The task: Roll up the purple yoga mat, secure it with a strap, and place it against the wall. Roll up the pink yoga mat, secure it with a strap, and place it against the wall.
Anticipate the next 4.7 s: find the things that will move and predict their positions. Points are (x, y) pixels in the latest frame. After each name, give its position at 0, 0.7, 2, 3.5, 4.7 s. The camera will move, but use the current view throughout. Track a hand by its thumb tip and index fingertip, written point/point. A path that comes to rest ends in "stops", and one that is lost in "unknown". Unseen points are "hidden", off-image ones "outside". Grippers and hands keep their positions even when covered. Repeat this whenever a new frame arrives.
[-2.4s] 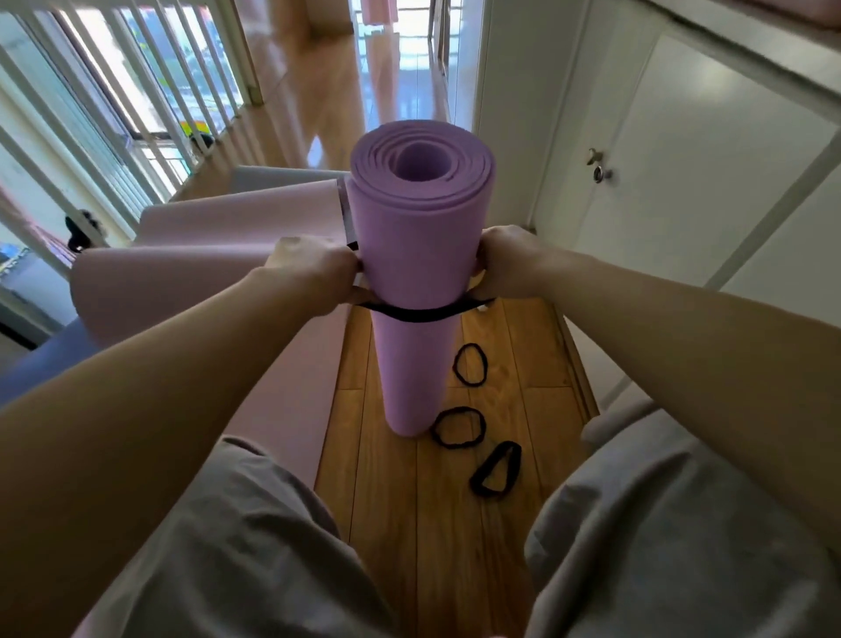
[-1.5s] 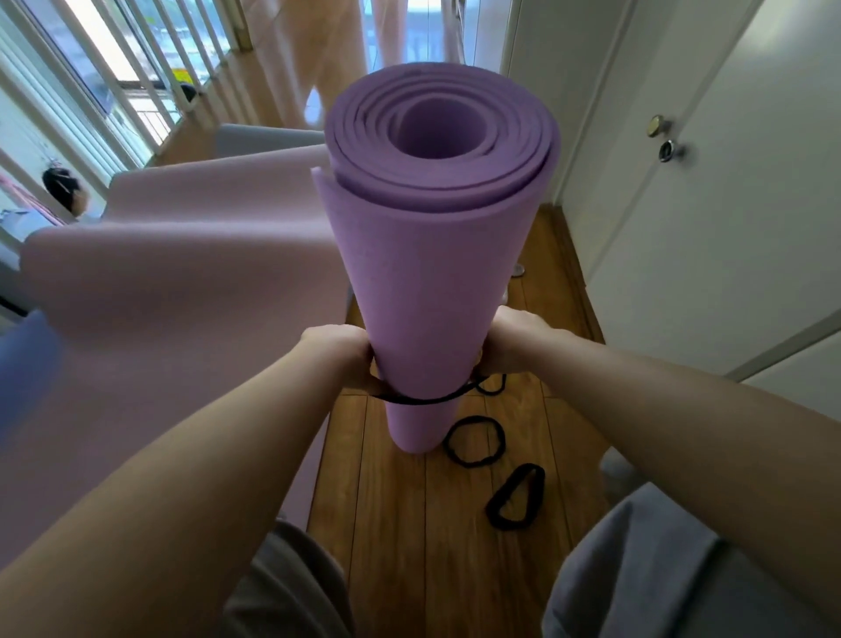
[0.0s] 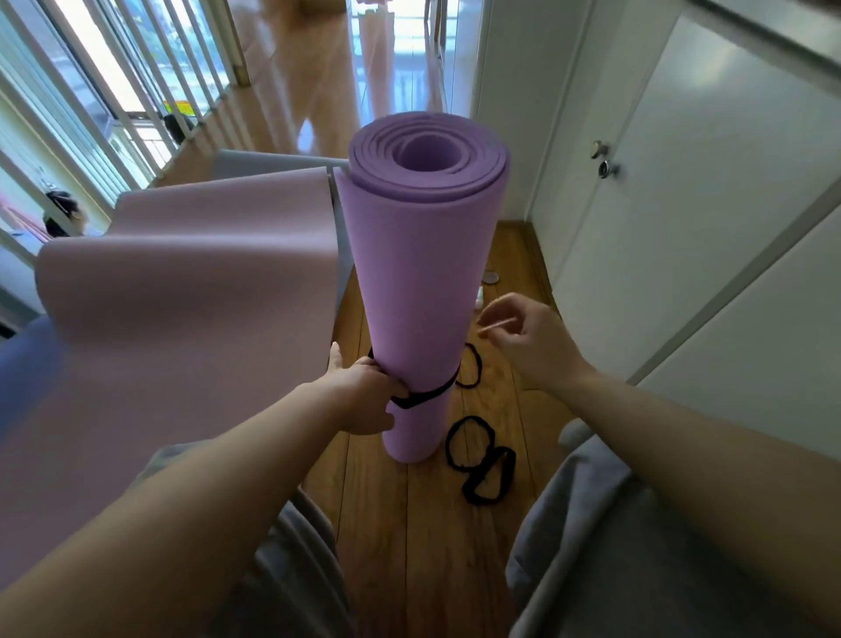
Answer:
purple yoga mat: (420, 303) (453, 449) (538, 9) (545, 68) (585, 20)
black elastic strap: (420, 396) (426, 420) (517, 155) (539, 135) (539, 135)
left hand: (396, 411)/(414, 389) (385, 356)/(394, 348) (551, 4)/outside (544, 53)/(542, 48) (325, 362)/(321, 351)
right hand: (484, 326)/(477, 314) (458, 332)/(459, 227) (558, 61)/(565, 16) (575, 27)/outside (357, 349)/(359, 345)

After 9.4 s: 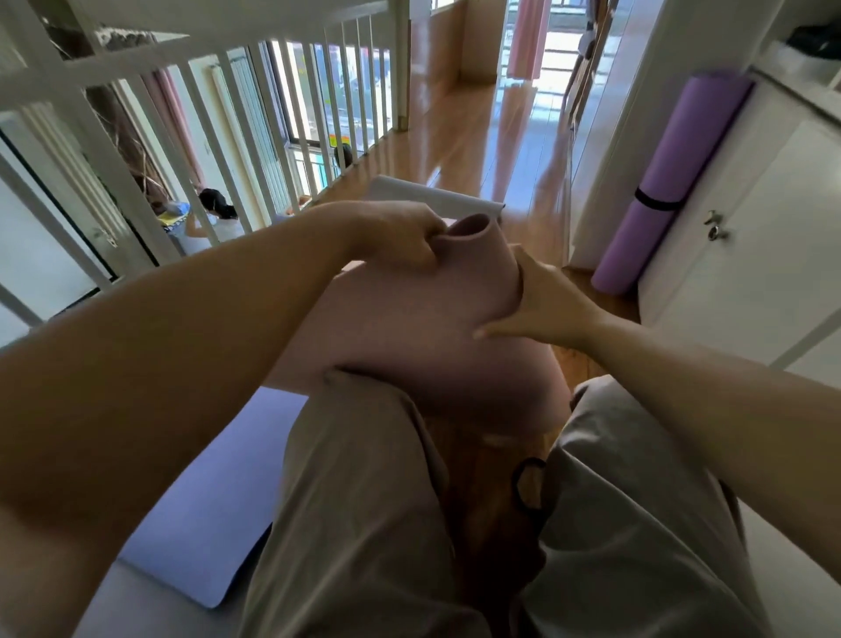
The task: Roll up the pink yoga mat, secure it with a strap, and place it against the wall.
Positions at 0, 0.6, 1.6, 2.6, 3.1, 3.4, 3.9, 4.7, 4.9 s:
pink yoga mat: (427, 329) (423, 273) (449, 320) (479, 385) (509, 415) (516, 422) (522, 438) (514, 401) (520, 399)
left hand: (434, 262)/(451, 261) (337, 240)/(357, 224) (387, 314)/(413, 291) (471, 458)/(471, 393) (536, 497)/(518, 469) (535, 506)/(540, 481) (518, 494)/(518, 479) (509, 466)/(504, 440) (507, 457)/(501, 438)
right hand: (474, 328)/(487, 254) (540, 160)/(535, 156) (560, 332)/(558, 326) (539, 490)/(531, 427) (541, 514)/(567, 469) (553, 519)/(587, 490) (577, 513)/(604, 498) (551, 426)/(585, 437) (561, 489)/(578, 459)

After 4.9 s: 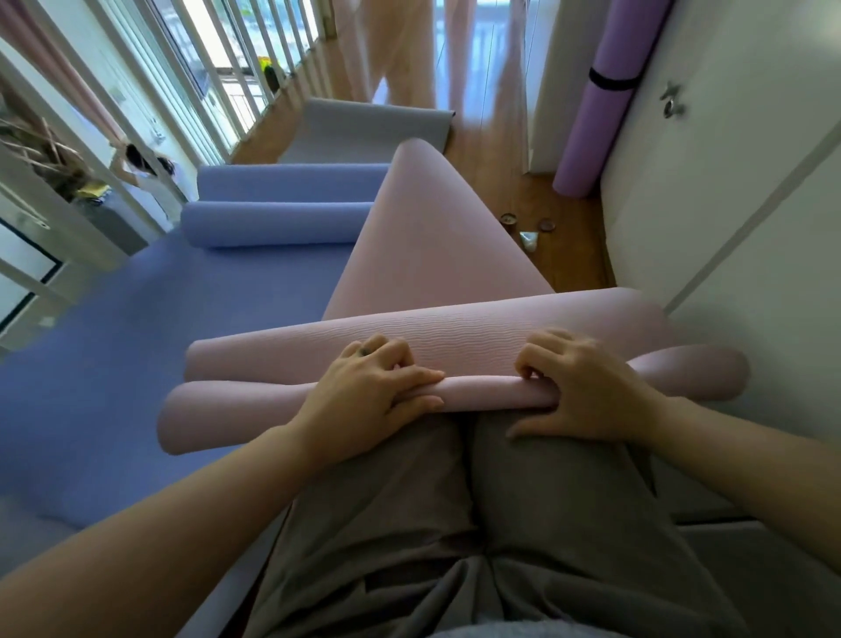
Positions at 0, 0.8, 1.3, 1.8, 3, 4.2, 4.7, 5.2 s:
pink yoga mat: (453, 329) (461, 356) (464, 358) (456, 348) (463, 331) (456, 339) (455, 391) (446, 375)
left hand: (441, 391)/(441, 371) (438, 396)/(435, 363) (423, 394)/(446, 382) (430, 399)/(426, 382) (443, 371)/(425, 356) (401, 393)/(415, 344) (426, 497)/(433, 448) (439, 468)/(447, 418)
right hand: (500, 412)/(521, 378) (513, 378)/(537, 375) (506, 399)/(530, 376) (494, 404)/(525, 379) (488, 384)/(517, 341) (487, 399)/(474, 362) (490, 515)/(484, 447) (476, 484)/(467, 422)

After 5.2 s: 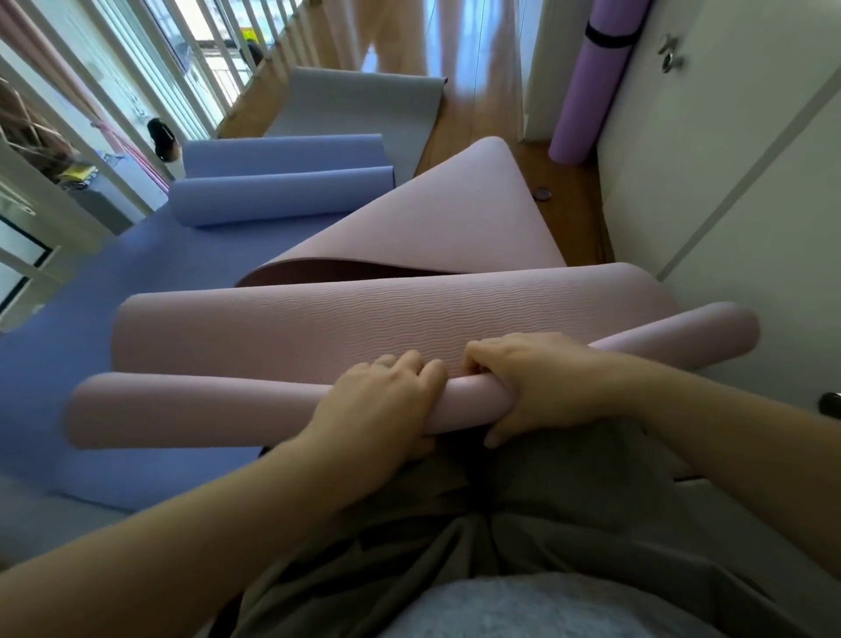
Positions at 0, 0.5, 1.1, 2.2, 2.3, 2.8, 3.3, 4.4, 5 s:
pink yoga mat: (440, 332) (440, 327) (449, 316) (450, 324) (451, 317) (454, 308) (456, 311) (455, 317) (458, 299)
left hand: (436, 423)/(442, 375) (436, 418)/(452, 368) (451, 385)/(464, 334) (450, 431)/(472, 378) (455, 407)/(469, 351) (440, 393)/(449, 342) (471, 384)/(488, 312) (452, 398)/(466, 334) (450, 366)/(457, 302)
right hand: (472, 436)/(462, 376) (479, 413)/(455, 373) (494, 378)/(480, 341) (482, 410)/(471, 365) (474, 408)/(459, 359) (476, 381)/(469, 339) (503, 421)/(470, 360) (494, 407)/(480, 357) (487, 385)/(465, 325)

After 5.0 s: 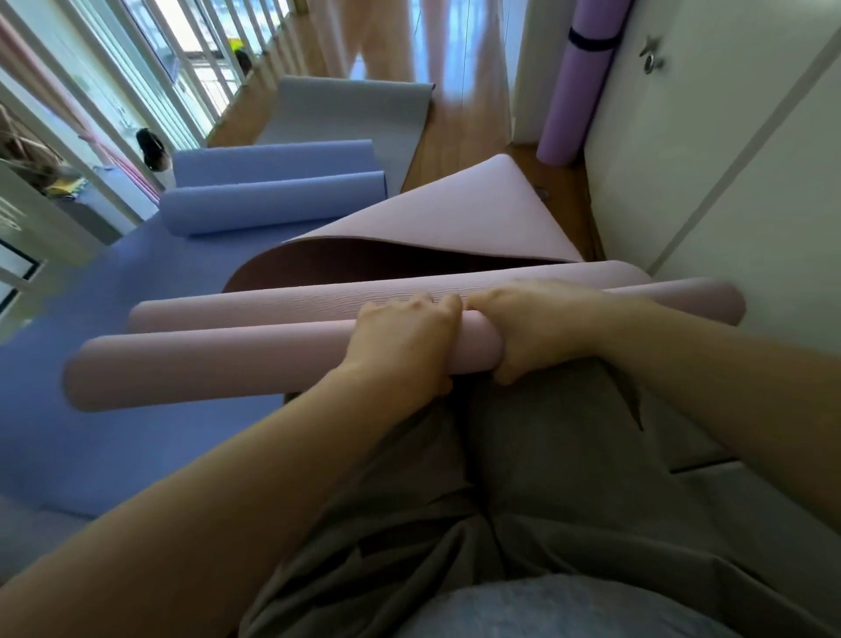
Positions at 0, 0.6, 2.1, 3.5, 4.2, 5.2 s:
pink yoga mat: (453, 296) (460, 290) (459, 317) (453, 304) (444, 316) (448, 309)
left hand: (447, 362)/(452, 299) (447, 329)/(452, 261) (447, 382)/(452, 307) (447, 357)/(447, 286) (461, 402)/(479, 300) (450, 379)/(456, 301)
right hand: (484, 380)/(461, 322) (465, 345)/(452, 289) (470, 380)/(455, 306) (469, 355)/(453, 294) (493, 405)/(461, 333) (573, 251)/(580, 246)

